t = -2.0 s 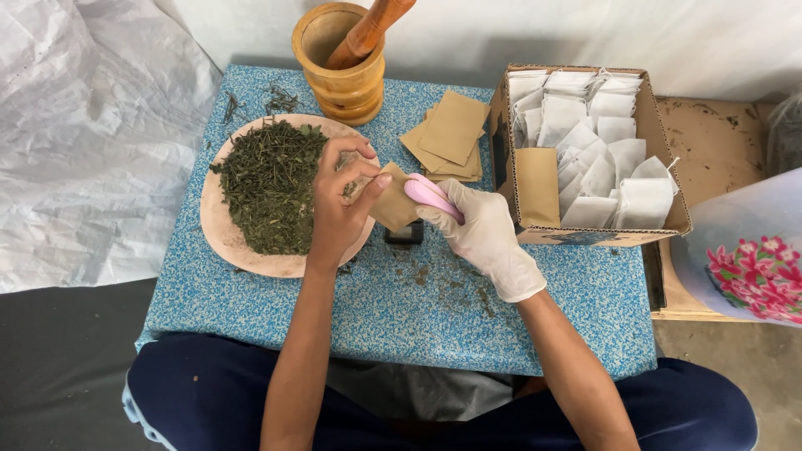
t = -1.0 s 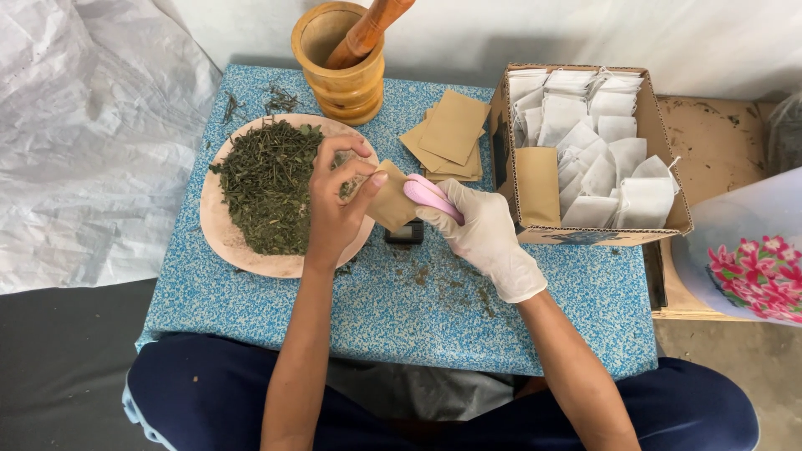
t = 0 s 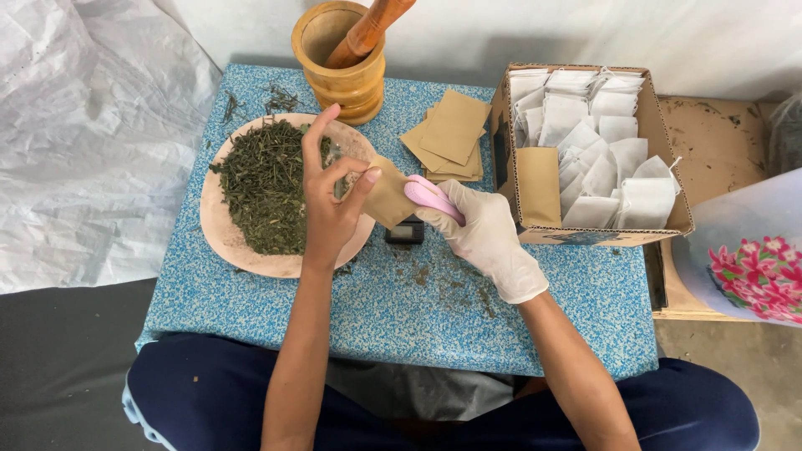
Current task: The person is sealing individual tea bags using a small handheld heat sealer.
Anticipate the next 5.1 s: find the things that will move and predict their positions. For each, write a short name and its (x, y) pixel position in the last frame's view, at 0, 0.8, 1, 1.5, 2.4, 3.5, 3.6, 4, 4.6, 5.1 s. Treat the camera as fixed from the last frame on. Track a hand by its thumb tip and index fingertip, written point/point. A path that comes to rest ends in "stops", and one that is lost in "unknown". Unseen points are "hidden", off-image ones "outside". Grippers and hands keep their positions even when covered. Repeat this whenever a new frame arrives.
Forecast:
brown paper tea pouch: (388, 194) (383, 191) (382, 190) (378, 188) (375, 188) (391, 204) (394, 208) (398, 230) (413, 206) (402, 206)
pink handheld heat sealer: (432, 198) (432, 198) (433, 199) (432, 199) (432, 201) (464, 179) (467, 181) (462, 195) (463, 185) (435, 177)
left hand: (378, 166)/(373, 180) (371, 165)/(366, 180) (369, 163)/(363, 178) (363, 160)/(360, 175) (356, 158)/(354, 174) (379, 173)/(383, 165) (393, 177)/(398, 156) (417, 202)/(432, 194) (405, 184)/(407, 186) (396, 180)/(398, 181)
right hand: (416, 208)/(434, 205) (417, 209)/(434, 208) (418, 208)/(435, 207) (419, 210)/(435, 208) (418, 213)/(435, 211) (449, 195)/(444, 186) (430, 207)/(450, 182) (424, 207)/(443, 185) (435, 196)/(452, 167) (425, 199)/(440, 159)

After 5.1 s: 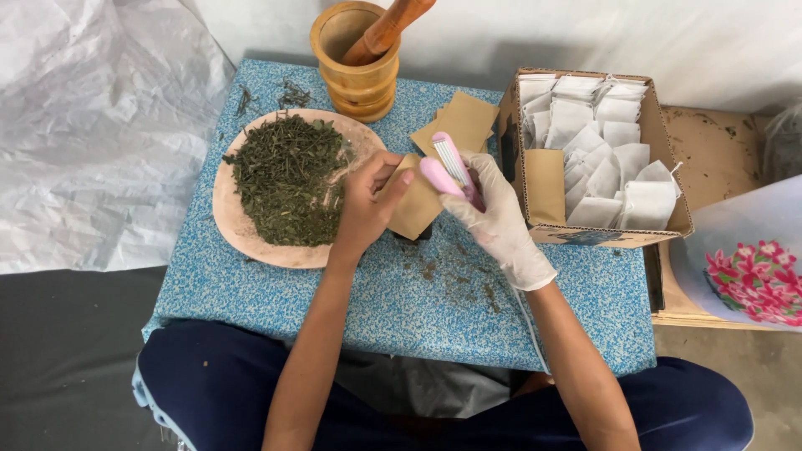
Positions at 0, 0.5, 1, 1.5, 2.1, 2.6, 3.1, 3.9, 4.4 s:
brown paper tea pouch: (415, 200) (416, 205) (416, 204) (419, 210) (425, 216) (421, 213) (419, 212) (407, 211) (418, 209)
pink handheld heat sealer: (449, 173) (455, 193) (458, 186) (454, 187) (447, 191) (447, 193) (445, 192) (422, 182) (440, 187)
left hand: (411, 174)/(411, 176) (417, 177)/(421, 180) (413, 176)/(415, 179) (416, 176)/(422, 181) (422, 183)/(429, 190) (415, 178)/(423, 194) (408, 179)/(420, 192) (387, 172)/(401, 183) (417, 180)/(422, 189)
right hand: (438, 194)/(454, 156) (429, 208)/(450, 164) (441, 201)/(456, 181) (433, 201)/(447, 167) (427, 211)/(441, 184) (428, 208)/(443, 190) (426, 208)/(440, 192) (408, 205)/(423, 185) (418, 201)/(431, 184)

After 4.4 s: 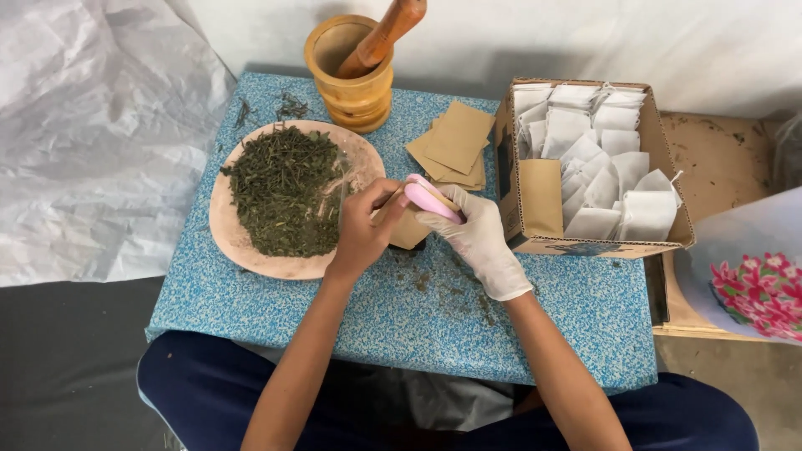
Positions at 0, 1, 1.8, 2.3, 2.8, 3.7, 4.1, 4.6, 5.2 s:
left hand: (407, 193)/(413, 201) (410, 193)/(398, 203) (405, 192)/(392, 201) (401, 191)/(389, 200) (400, 191)/(387, 199) (396, 188)/(382, 199) stops

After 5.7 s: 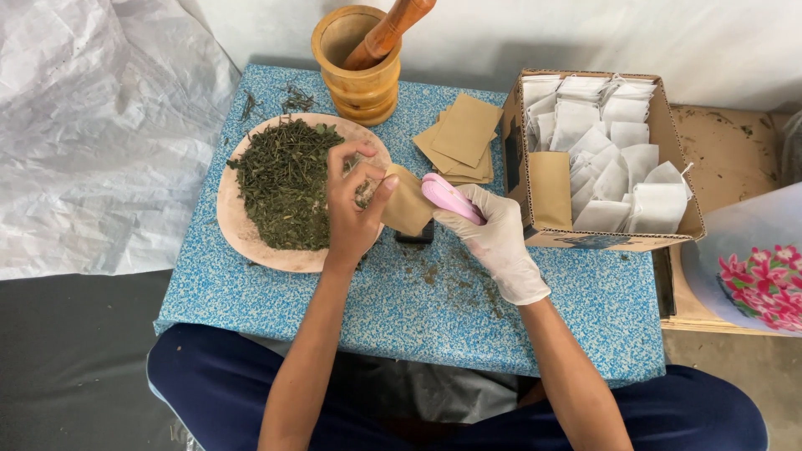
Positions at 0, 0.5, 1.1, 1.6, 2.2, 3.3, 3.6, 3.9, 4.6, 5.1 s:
brown paper tea pouch: (407, 203) (404, 201) (401, 198) (399, 197) (397, 187) (424, 207) (418, 204) (419, 209) (416, 218) (413, 214)
pink handheld heat sealer: (451, 198) (450, 199) (451, 198) (450, 197) (466, 189) (481, 174) (460, 178) (444, 185) (444, 194) (442, 196)
left hand: (396, 174)/(384, 186) (391, 173)/(377, 186) (386, 171)/(374, 185) (385, 171)/(372, 184) (375, 167)/(370, 180) (421, 197)/(412, 218) (412, 182)/(413, 211) (414, 186)/(412, 206) (410, 186)/(413, 210) (407, 180)/(413, 191)
right hand: (425, 211)/(438, 201) (426, 213)/(439, 203) (425, 211)/(440, 201) (427, 214)/(439, 202) (455, 198)/(455, 200) (448, 200)/(468, 169) (449, 208)/(458, 173) (430, 212)/(439, 171) (434, 220)/(443, 202) (435, 216)/(443, 202)

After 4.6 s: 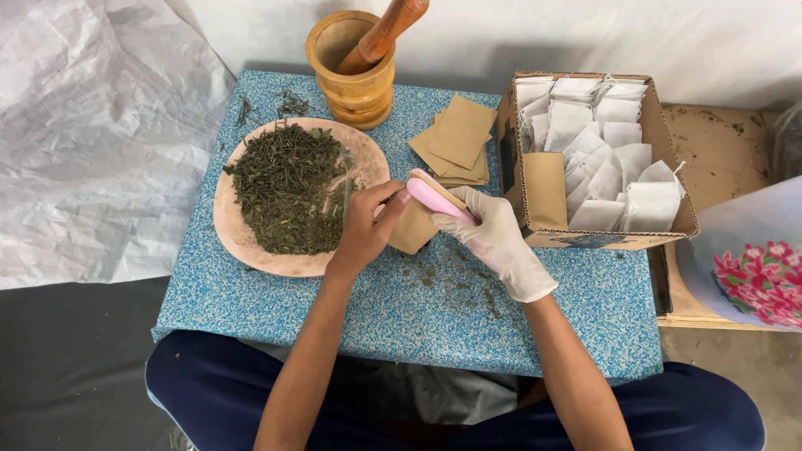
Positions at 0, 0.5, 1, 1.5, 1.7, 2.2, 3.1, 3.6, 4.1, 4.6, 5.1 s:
brown paper tea pouch: (412, 220) (410, 217) (409, 215) (409, 212) (407, 211) (406, 210) (403, 209) stops
left hand: (406, 189)/(409, 213) (403, 184)/(409, 194) (401, 184)/(397, 198) (399, 183)/(394, 195) (396, 183)/(393, 196) (393, 181)/(390, 195) (387, 179)/(385, 194) (385, 176)/(381, 194) (383, 176)/(379, 191) stops

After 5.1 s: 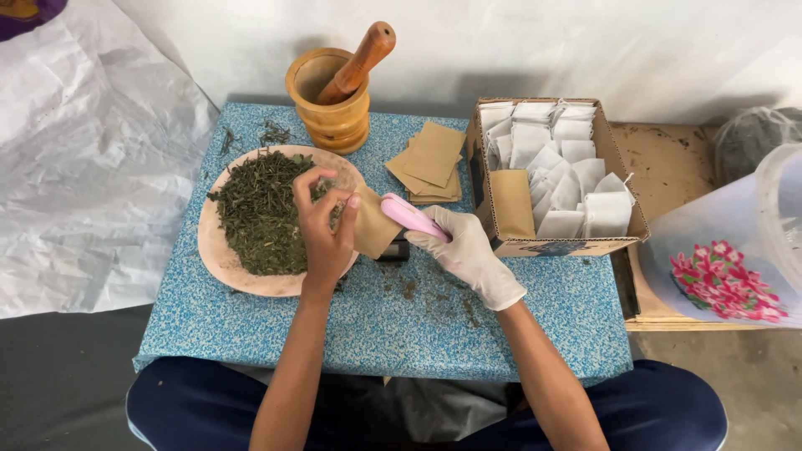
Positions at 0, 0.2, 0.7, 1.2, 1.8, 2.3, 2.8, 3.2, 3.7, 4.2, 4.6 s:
brown paper tea pouch: (375, 224) (372, 224) (370, 227) (372, 225) (372, 224) (372, 223) (366, 217) (362, 215) (343, 212) (385, 255) (388, 241)
pink handheld heat sealer: (414, 218) (411, 217) (413, 215) (414, 220) (413, 221) (419, 221) (416, 220) (415, 220) (423, 214) (436, 208) (444, 202)
left hand: (355, 195)/(353, 209) (355, 195)/(353, 208) (351, 193)/(352, 208) (354, 197)/(353, 211) (352, 199)/(354, 212) (351, 199)/(352, 213) (342, 194)/(346, 209) (336, 193)/(342, 207) (309, 188)/(323, 195) (406, 233)/(420, 228) (374, 206)/(396, 203)
right hand: (408, 234)/(416, 226) (407, 233)/(414, 227) (406, 232)/(413, 225) (409, 237)/(415, 229) (412, 237)/(416, 228) (415, 237)/(419, 230) (414, 236)/(419, 230) (413, 237)/(418, 230) (418, 232)/(420, 227) (411, 230)/(412, 218) (423, 221)/(426, 223)

